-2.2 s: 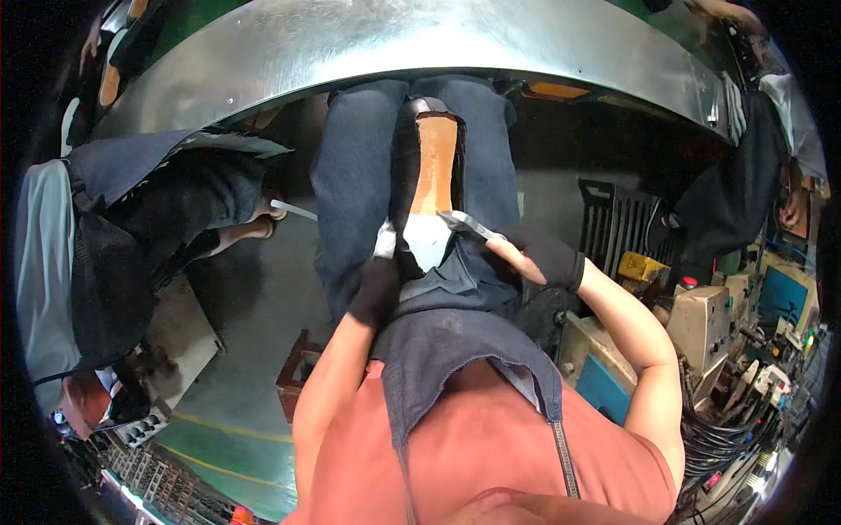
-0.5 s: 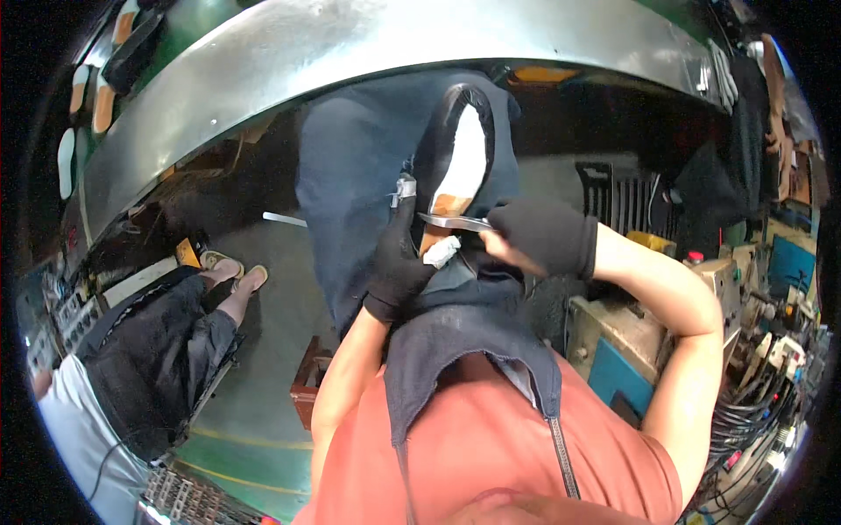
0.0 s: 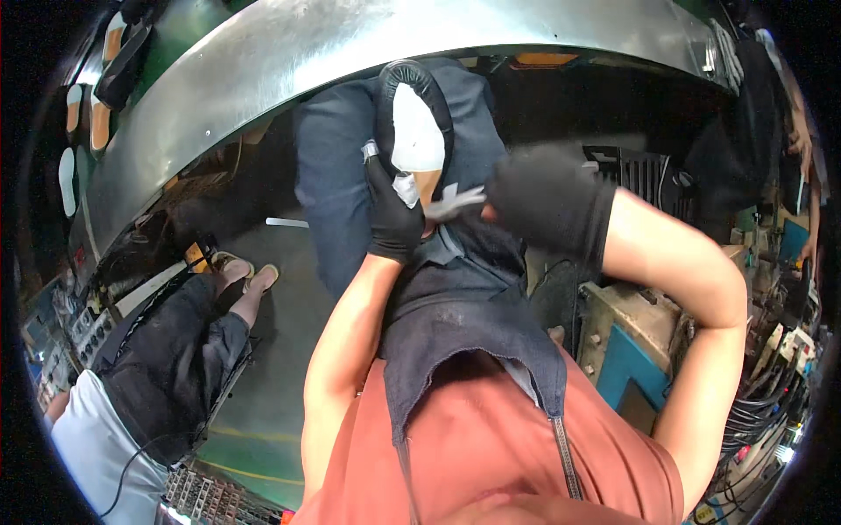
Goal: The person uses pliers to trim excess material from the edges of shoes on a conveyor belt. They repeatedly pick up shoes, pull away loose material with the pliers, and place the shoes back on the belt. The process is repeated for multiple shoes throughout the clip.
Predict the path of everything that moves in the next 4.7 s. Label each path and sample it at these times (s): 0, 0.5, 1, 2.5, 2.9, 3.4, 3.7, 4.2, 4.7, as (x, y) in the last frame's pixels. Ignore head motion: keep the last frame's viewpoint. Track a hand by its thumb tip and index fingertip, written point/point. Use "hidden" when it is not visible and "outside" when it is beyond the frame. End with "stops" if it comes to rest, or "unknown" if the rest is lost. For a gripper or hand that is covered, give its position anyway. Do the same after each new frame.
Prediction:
metal lasting pliers: (457, 203) (494, 207) (487, 198) (466, 154) (515, 182) (435, 197) (410, 181) (463, 290) (450, 163)
black shoe with tan and white insole: (415, 147) (436, 151) (438, 157) outside outside outside hidden hidden hidden
black shoe with tan and white insole: hidden hidden hidden outside (343, 209) (402, 184) (391, 180) (426, 236) (421, 177)
left hand: (416, 183)/(372, 149) (419, 151)/(399, 132) (428, 139)/(401, 123) outside (315, 190)/(287, 138) (344, 89)/(414, 115) (345, 114)/(406, 133) (375, 186)/(407, 173) (429, 198)/(392, 162)
right hand: (490, 220)/(519, 210) (526, 229)/(542, 228) (515, 223)/(528, 224) (484, 158)/(472, 167) (525, 190)/(501, 216) (456, 209)/(430, 214) (420, 213)/(424, 230) (471, 297)/(468, 273) (472, 181)/(487, 186)

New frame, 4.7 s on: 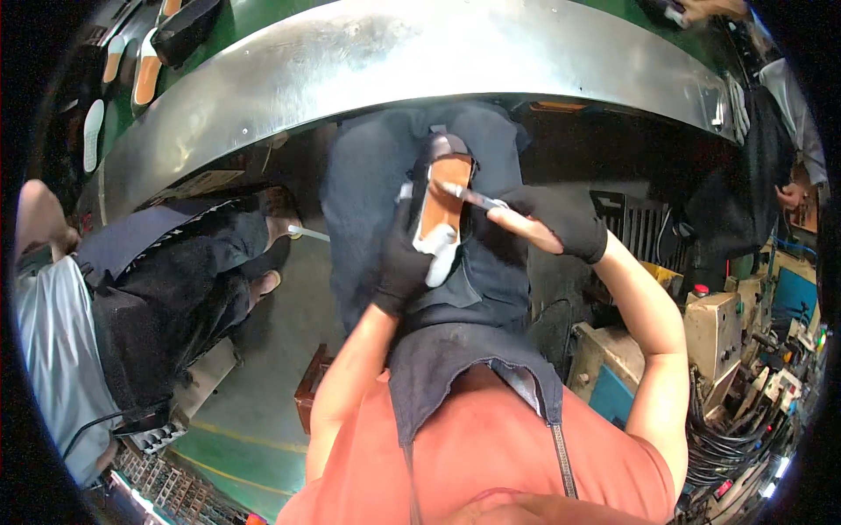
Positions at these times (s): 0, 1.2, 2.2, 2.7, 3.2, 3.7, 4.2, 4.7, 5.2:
metal lasting pliers: (473, 198) (482, 250) (523, 291) (489, 255) (490, 248) (486, 249) (487, 238) (473, 239) (459, 283)
black shoe with tan and white insole: (442, 207) (439, 202) (419, 254) (474, 208) (462, 197) (453, 197) (461, 203) (452, 195) (462, 193)
left hand: (447, 228)/(416, 189) (433, 251)/(434, 241) (378, 302)/(353, 242) (462, 269)/(436, 226) (447, 229)/(419, 196) (418, 191)/(440, 198) (450, 220)/(433, 190) (454, 264)/(420, 185) (471, 235)/(453, 178)
right hand: (491, 218)/(503, 223) (503, 270)/(509, 279) (546, 311)/(551, 304) (507, 275)/(514, 278) (511, 266)/(522, 261) (502, 269)/(507, 274) (510, 255)/(526, 239) (499, 258)/(514, 250) (495, 290)/(505, 262)

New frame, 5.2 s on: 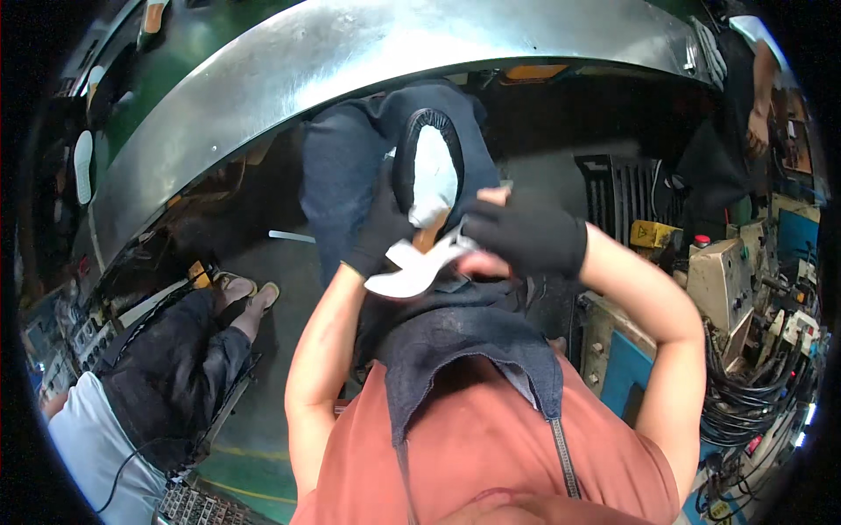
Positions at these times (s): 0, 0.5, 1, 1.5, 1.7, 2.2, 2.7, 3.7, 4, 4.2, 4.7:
metal lasting pliers: (427, 265) (477, 219) (445, 183) (435, 179) (457, 187) (463, 204) (416, 202) (396, 195) (424, 282) (472, 333) hidden
black shoe with tan and white insole: (430, 177) (401, 115) outside outside outside outside outside hidden hidden hidden hidden
black shoe with tan and white insole: hidden outside outside outside (304, 34) (389, 199) (370, 197) (371, 184) (378, 221) (404, 272) (417, 255)
left hand: (441, 217)/(413, 163) (415, 97)/(388, 74) outside (276, 7)/outside (245, 97)/(249, 81) (386, 146)/(387, 130) (312, 128)/(372, 132) (346, 122)/(388, 128) (308, 201)/(348, 165) (357, 229)/(375, 205) (348, 206)/(381, 188)
right hand: (464, 266)/(471, 235) (482, 228)/(474, 250) (449, 183)/(448, 214) (443, 174)/(433, 189) (468, 190)/(452, 208) (479, 238)/(473, 263) (440, 204)/(410, 214) (407, 218)/(409, 232) (422, 291)/(417, 274) (474, 336)/(472, 304) (455, 293)/(444, 271)

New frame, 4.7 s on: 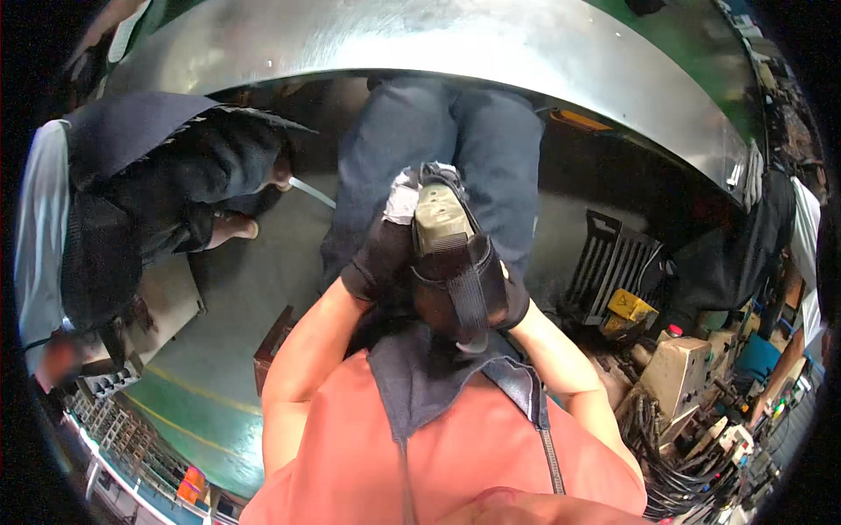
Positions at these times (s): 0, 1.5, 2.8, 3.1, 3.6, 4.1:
metal lasting pliers: hidden (446, 202) (484, 272) (546, 258) (476, 247) (499, 236)
black shoe with tan and white insole: (455, 260) (424, 202) (448, 214) (405, 207) (475, 194) (452, 170)
left hand: (412, 185)/(449, 181) (413, 196)/(407, 178) (432, 283)/(421, 239) (428, 209)/(391, 138) (461, 257)/(434, 206) (452, 195)/(419, 155)
right hand: (455, 301)/(451, 277) (490, 237)/(506, 221) (504, 297)/(510, 294) (552, 288)/(542, 302) (500, 264)/(519, 256) (507, 265)/(530, 258)

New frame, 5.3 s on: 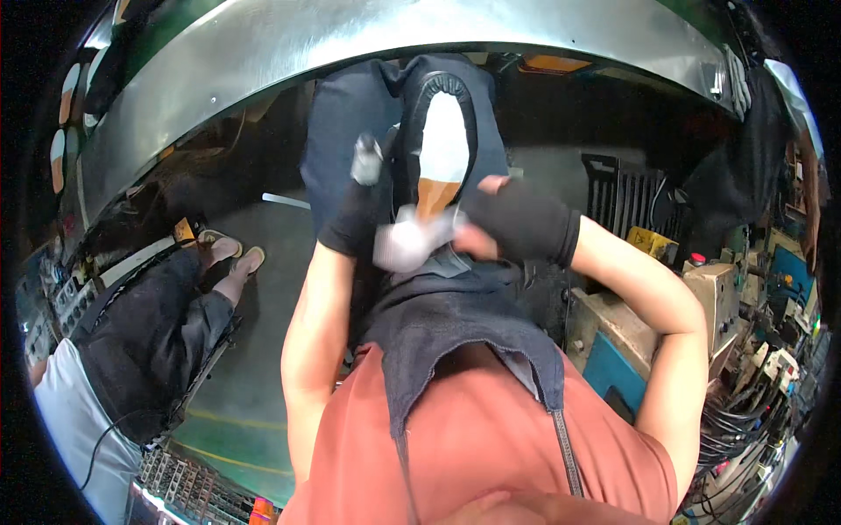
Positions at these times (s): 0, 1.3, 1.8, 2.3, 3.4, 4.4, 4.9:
metal lasting pliers: (423, 239) (453, 150) (446, 150) (488, 181) (432, 205) (470, 139) (460, 180)
black shoe with tan and white insole: (439, 155) outside outside outside hidden hidden hidden
black shoe with tan and white insole: hidden outside outside (315, 99) (405, 171) (426, 165) (444, 165)
left hand: (398, 147)/(417, 135) outside outside (240, 144)/(218, 101) (362, 105)/(420, 130) (416, 158)/(386, 136) (424, 195)/(410, 168)
right hand: (465, 247)/(477, 232) (464, 143)/(453, 185) (459, 146)/(456, 188) (499, 177)/(473, 214) (429, 229)/(417, 213) (480, 158)/(476, 187) (486, 195)/(508, 193)

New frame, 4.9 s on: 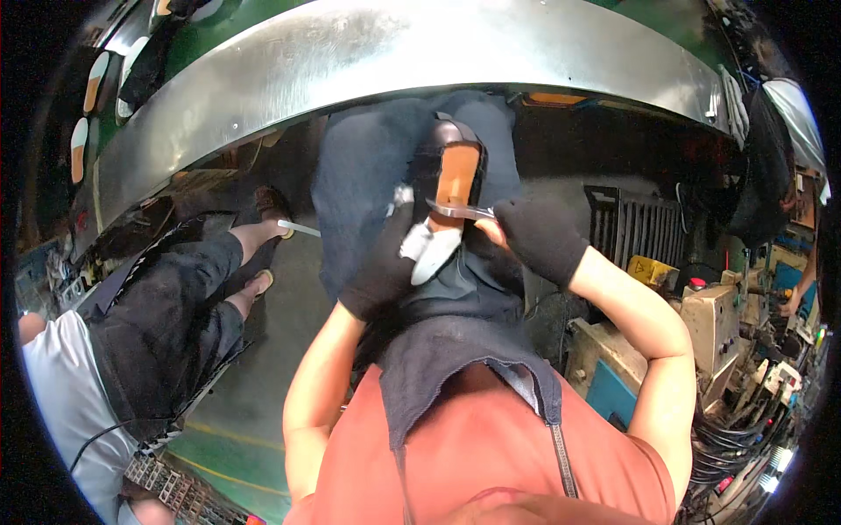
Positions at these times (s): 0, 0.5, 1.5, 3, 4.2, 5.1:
metal lasting pliers: (463, 211) (436, 232) (443, 293) (454, 236) (464, 234) (443, 226)
black shoe with tan and white insole: (447, 197) (432, 202) (439, 195) (443, 179) (442, 169) (451, 177)
left hand: (428, 225)/(417, 198) (434, 212)/(390, 170) (443, 253)/(417, 226) (432, 235)/(411, 197) (437, 197)/(414, 164) (442, 187)/(428, 162)
right hand: (486, 226)/(507, 224) (474, 261)/(482, 239) (472, 304)/(479, 283) (480, 250)/(495, 250) (504, 259)/(513, 236) (490, 261)/(500, 246)

